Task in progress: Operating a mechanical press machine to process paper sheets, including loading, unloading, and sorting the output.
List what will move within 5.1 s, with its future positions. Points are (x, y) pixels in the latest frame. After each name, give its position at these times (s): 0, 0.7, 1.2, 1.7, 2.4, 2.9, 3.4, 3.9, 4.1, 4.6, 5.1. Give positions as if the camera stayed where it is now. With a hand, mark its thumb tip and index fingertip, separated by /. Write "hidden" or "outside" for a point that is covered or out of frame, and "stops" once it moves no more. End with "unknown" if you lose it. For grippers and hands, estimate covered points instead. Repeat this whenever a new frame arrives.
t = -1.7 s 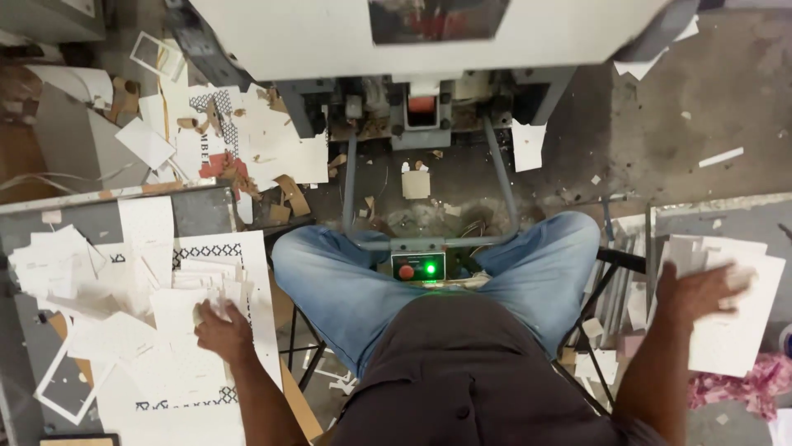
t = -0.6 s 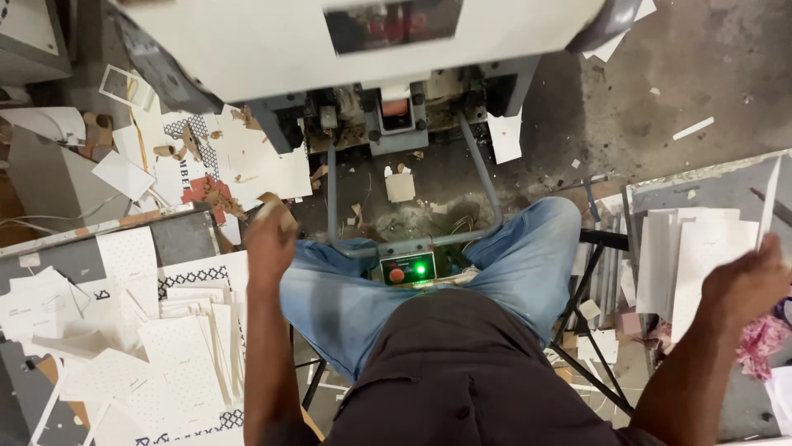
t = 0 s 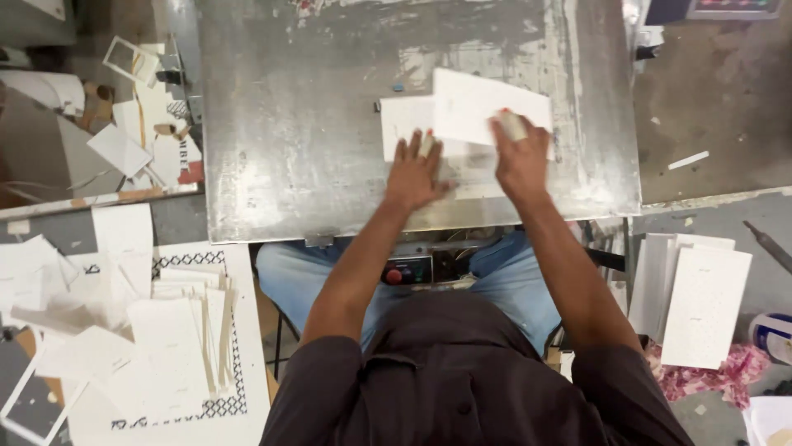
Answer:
white patterned card: (418, 129) (306, 229) (170, 335) (169, 352) (169, 352) (169, 352) (169, 352) (169, 352) (169, 352) hidden hidden
white patterned card: (490, 113) (440, 121) (438, 117) hidden hidden hidden (433, 83) (406, 212) (368, 229) (160, 310) (165, 348)
white patterned card: (705, 306) (705, 306) (705, 306) (705, 306) (704, 300) (739, 278) (605, 117) (444, 126) (436, 122) (434, 123) (435, 32)
left hand: (451, 187)/(438, 142) (293, 251)/(307, 232) (192, 348)/(179, 347) (207, 339)/(184, 346) (219, 287)/(198, 280) (271, 226)/(263, 207) (446, 133)/(440, 95) (398, 242)/(405, 218) (354, 251)/(371, 229) (166, 335)/(167, 324) (211, 345)/(182, 350)
right hand: (508, 146)/(493, 123) (446, 154)/(436, 129) (426, 137)/(436, 107) (581, 144)/(595, 126) (662, 313)/(673, 323) (736, 304)/(730, 303) (612, 165)/(604, 142) (453, 155)/(437, 138) (449, 149)/(431, 133) (422, 155)/(427, 123) (475, 91)/(479, 62)

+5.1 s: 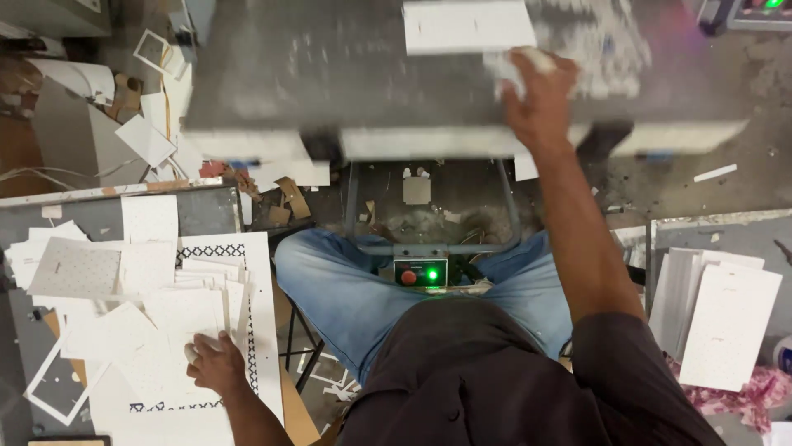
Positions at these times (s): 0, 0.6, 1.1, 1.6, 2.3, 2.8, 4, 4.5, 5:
white patterned card: (469, 26) hidden hidden hidden (452, 175) (350, 222) (182, 338) stops
white patterned card: (730, 326) (730, 326) (735, 316) (723, 301) (499, 138) (465, 112) hidden hidden hidden
white patterned card: hidden hidden hidden hidden (723, 331) (723, 331) (723, 331) (722, 325) (751, 316)
left hand: (224, 331)/(197, 334) (214, 309)/(192, 306) (231, 278)/(206, 271) (329, 189)/(322, 165) (456, 226)/(450, 184) (331, 244)/(344, 224) (216, 324)/(189, 326) (237, 281)/(214, 273) (296, 209)/(283, 188)
right hand: (505, 89)/(512, 59) (670, 315)/(725, 324) (673, 315)/(696, 330) (696, 326)/(713, 324) (507, 160)/(491, 133) (476, 141)/(458, 117) (664, 256)/(719, 257) (674, 314)/(700, 331) (766, 336)/(756, 326)

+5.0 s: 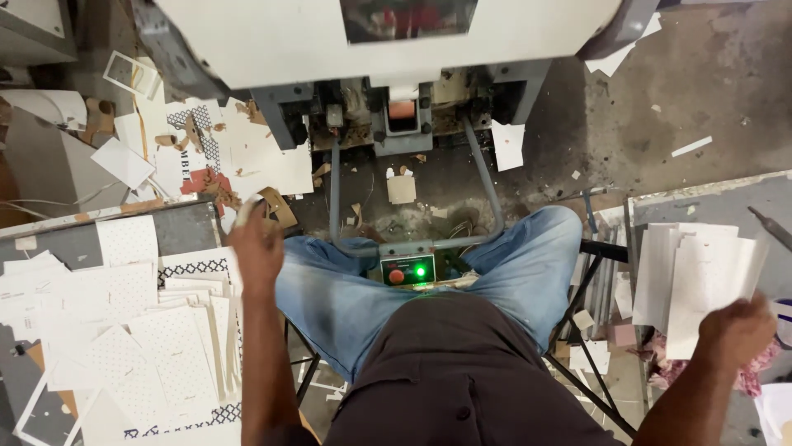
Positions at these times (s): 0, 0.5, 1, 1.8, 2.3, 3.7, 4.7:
white patterned card: hidden (433, 99) (400, 216) (159, 327) (165, 355) stops
white patterned card: (730, 291) (568, 112) (439, 127) (431, 118) hidden hidden (381, 228)
white patterned card: hidden (710, 301) (710, 301) (710, 301) (710, 301) (763, 209) (439, 120)
left hand: (279, 225)/(264, 206) (446, 148)/(440, 110) (393, 246)/(401, 220) (171, 357)/(168, 345) (218, 352)/(189, 349) (320, 186)/(315, 165) (367, 248)/(382, 227)
right hand: (750, 310)/(740, 301) (580, 151)/(572, 128) (453, 153)/(433, 136) (420, 140)/(426, 108) (596, 111)/(604, 87) (758, 259)/(752, 252) (453, 148)/(429, 131)

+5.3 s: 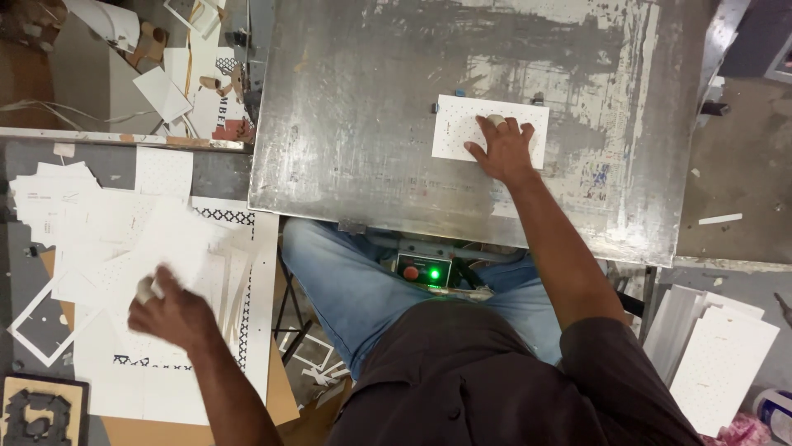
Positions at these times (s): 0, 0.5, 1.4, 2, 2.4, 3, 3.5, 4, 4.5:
white patterned card: (173, 254) (177, 304) (177, 304) (177, 304) (177, 304) (177, 304) hidden hidden hidden
white patterned card: (490, 131) (526, 9) hidden hidden (488, 113) (409, 225) (218, 225) (174, 306) (174, 306)
white patterned card: (724, 375) (724, 375) (709, 367) (785, 332) (658, 159) (493, 130) (489, 129) (513, 27) hidden
left hand: (171, 286)/(172, 272) (215, 304)/(188, 301) (238, 252)/(218, 239) (362, 177)/(363, 157) (495, 164)/(496, 122) (391, 243)/(414, 223) (198, 263)/(207, 244) (212, 308)/(182, 307) (206, 295)/(178, 294)
right hand: (468, 146)/(481, 118) (582, 110)/(596, 91) (665, 358)/(688, 375) (773, 365)/(765, 361) (647, 201)/(647, 180) (493, 162)/(478, 141) (469, 161)/(478, 129) (529, 82)/(543, 48) (669, 310)/(726, 322)

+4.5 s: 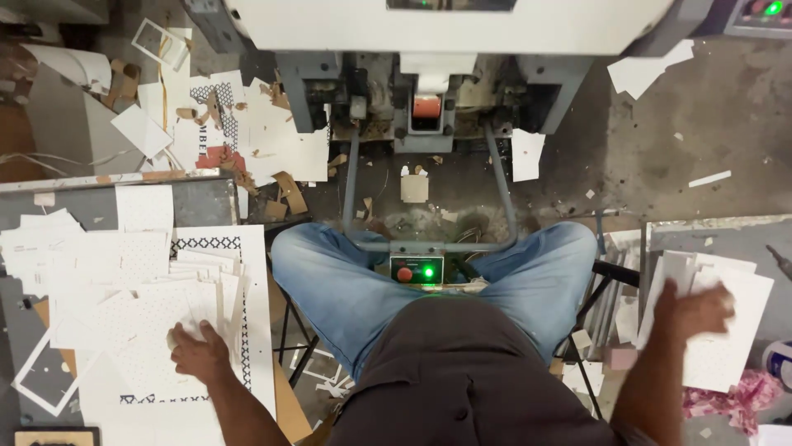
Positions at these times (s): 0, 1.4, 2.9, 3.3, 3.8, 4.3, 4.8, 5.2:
white patterned card: hidden (465, 92) (163, 347) (170, 336) stops
white patterned card: (724, 332) (633, 130) (453, 96) hidden hidden hidden outside (447, 135)
white card with gold emblem: hidden (713, 327) (713, 327) (713, 327) (713, 327) (710, 318) (760, 209) (508, 120)
left hand: (206, 323)/(178, 326) (468, 151)/(471, 111) (208, 351)/(192, 347) (212, 338)/(184, 337) (209, 301)/(182, 298) (259, 243)/(241, 226) (414, 75)/(425, 54) (464, 174)/(456, 136)
right hand: (666, 279)/(722, 283) (636, 180)/(633, 154) (441, 119)/(454, 83) (564, 124)/(570, 112) (665, 330)/(681, 343) (662, 322)/(683, 332) (742, 251)/(744, 235) (510, 143)/(499, 123)

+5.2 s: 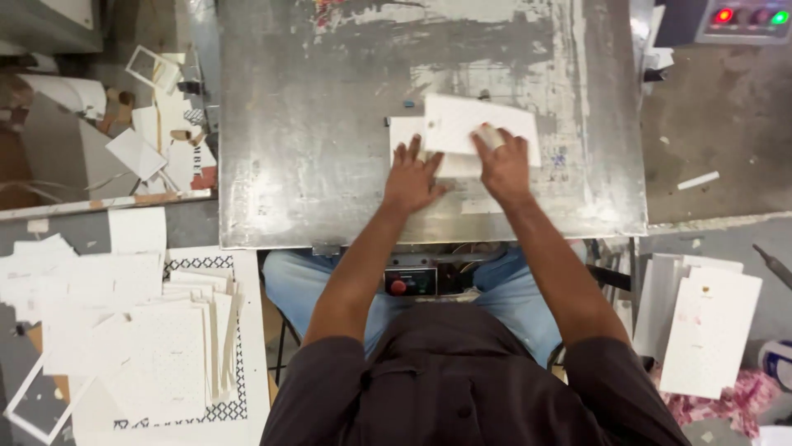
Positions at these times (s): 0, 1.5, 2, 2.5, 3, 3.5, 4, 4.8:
white patterned card: (427, 147) (157, 359) (165, 352) (165, 352) (165, 352) (165, 352) (165, 352) hidden
white card with gold emblem: (483, 130) (440, 21) hidden hidden hidden (429, 141) (406, 223) (162, 358)
white card with gold emblem: (710, 332) (710, 332) (710, 332) (697, 316) (757, 209) (486, 117) (440, 126) (435, 112)
left hand: (447, 185)/(437, 148) (195, 356)/(171, 359) (197, 330)/(168, 335) (250, 253)/(230, 238) (392, 143)/(398, 121) (457, 186)/(445, 149) (389, 243)/(407, 225) (184, 361)/(167, 356)
right hand: (488, 152)/(476, 134) (462, 74)/(470, 40) (641, 281)/(705, 288) (652, 324)/(663, 337) (744, 265)/(740, 254) (497, 147)/(481, 125) (454, 157)/(436, 139) (434, 142)/(439, 110)

